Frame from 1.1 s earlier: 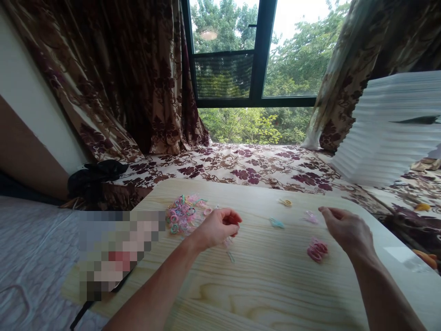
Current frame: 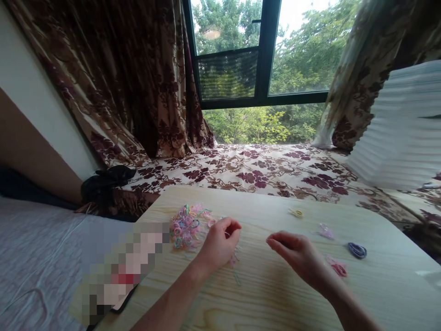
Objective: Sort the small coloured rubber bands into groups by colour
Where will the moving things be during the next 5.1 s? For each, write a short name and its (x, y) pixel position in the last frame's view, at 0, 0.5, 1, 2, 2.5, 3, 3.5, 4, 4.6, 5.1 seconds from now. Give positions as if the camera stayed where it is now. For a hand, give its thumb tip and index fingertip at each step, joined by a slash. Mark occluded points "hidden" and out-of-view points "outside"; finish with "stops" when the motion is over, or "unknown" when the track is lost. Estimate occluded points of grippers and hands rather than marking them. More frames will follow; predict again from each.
right hand: (272, 237)/(270, 244) (339, 232)/(334, 235) (341, 235)/(333, 232) (337, 233)/(328, 228) (328, 233)/(322, 231) (332, 232)/(324, 230) (327, 239)/(325, 247) (349, 259)/(347, 271) (340, 229)/(328, 227) (341, 227)/(335, 230)

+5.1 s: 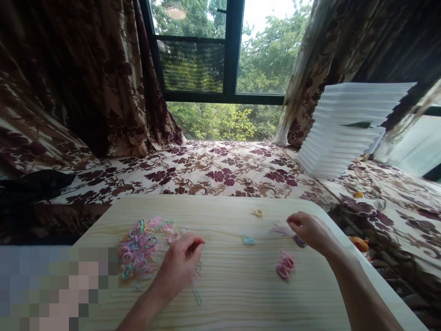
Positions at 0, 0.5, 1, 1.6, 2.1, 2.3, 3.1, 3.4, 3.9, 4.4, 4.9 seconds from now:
thin pink rubber band: hidden hidden hidden (280, 228) (294, 251) (292, 257) hidden hidden hidden hidden hidden
right hand: (291, 222)/(287, 224) (297, 249)/(292, 252) (299, 242)/(294, 249) (283, 226)/(281, 227) (300, 249)/(296, 253) (302, 255)/(295, 260) (301, 243)/(292, 244) (274, 227)/(278, 223) (303, 228)/(302, 229) (305, 237)/(302, 243) (300, 236)/(300, 243)

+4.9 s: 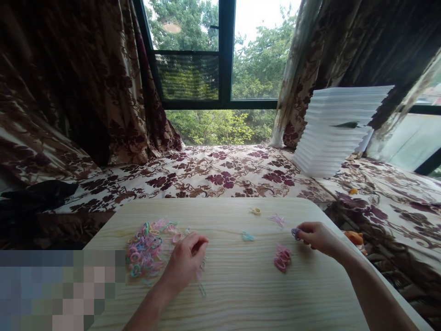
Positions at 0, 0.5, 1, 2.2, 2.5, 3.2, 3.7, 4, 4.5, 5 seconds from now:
dark purple hair ties: (296, 234) (302, 236) hidden (301, 243) stops
thin yellow rubber band: hidden hidden hidden (199, 238) (213, 245) (243, 224) (253, 210) hidden hidden hidden
left hand: (205, 243)/(209, 245) (206, 243)/(209, 245) (189, 229)/(192, 228) (194, 239)/(197, 243) (209, 246)/(211, 247) (212, 256)/(217, 248) (209, 249)/(213, 243) (194, 236)/(198, 235) (171, 232)/(175, 232) (178, 237)/(180, 240)
right hand: (295, 230)/(296, 238) (303, 232)/(306, 239) unknown

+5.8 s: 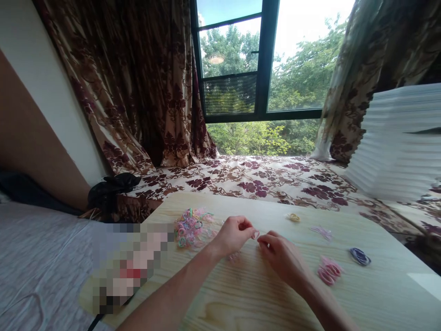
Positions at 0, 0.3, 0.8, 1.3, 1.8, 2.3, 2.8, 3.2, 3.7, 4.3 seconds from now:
pink hair tie: (256, 235) (258, 237) (267, 240) (326, 260) (332, 271) (342, 274) (344, 275) (346, 276) (360, 295) (360, 295)
left hand: (257, 230)/(255, 232) (258, 234)/(257, 233) (256, 235)/(254, 233) (251, 233)/(251, 232) (250, 248)/(254, 248) stops
right hand: (261, 241)/(257, 247) (259, 234)/(254, 240) (273, 235)/(273, 246) (324, 253)/(327, 265) (333, 264)/(338, 278) (339, 266)/(340, 275) (333, 269)/(341, 281) (344, 268)/(350, 281) (351, 267)/(364, 287) (346, 273)/(357, 285)

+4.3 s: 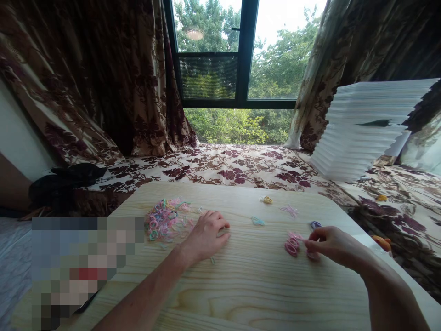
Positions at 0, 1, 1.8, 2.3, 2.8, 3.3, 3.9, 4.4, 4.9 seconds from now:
pink hair tie: (294, 246) (294, 244) (305, 249) (305, 249) (305, 249) (306, 250) (326, 258) stops
right hand: (305, 241)/(312, 250) (291, 237)/(300, 250) (299, 235)/(300, 245) (290, 245)/(288, 249) (309, 239)/(312, 249) (308, 250)/(302, 250) (322, 235)/(315, 237) (296, 240)/(289, 235) (298, 226)/(293, 227)

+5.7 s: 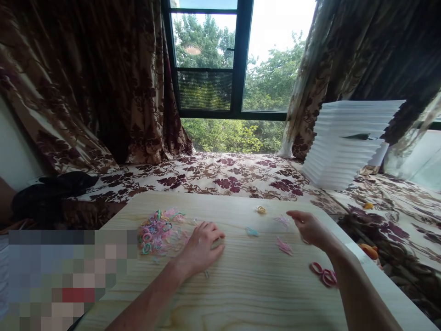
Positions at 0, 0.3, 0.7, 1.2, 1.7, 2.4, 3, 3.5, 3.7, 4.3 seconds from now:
yellow hair tie: (261, 210) (261, 210) (261, 210) (260, 210) (263, 210) (269, 203) (264, 204) stops
left hand: (222, 245)/(226, 239) (222, 244)/(226, 239) (222, 244)/(226, 239) (222, 244)/(226, 239) (222, 246)/(225, 240) (222, 246)/(226, 239) (223, 245)/(226, 239) (209, 226)/(212, 225) (193, 228)/(197, 231) (197, 253)/(201, 254)
right hand: (295, 218)/(284, 213) (313, 222)/(304, 219) (305, 232)/(301, 230) (264, 204)/(263, 208) (265, 210)/(265, 211) (272, 203)/(272, 206) (275, 201)/(275, 206) (242, 210)/(238, 211) (232, 230)/(227, 232) (227, 242)/(222, 247)

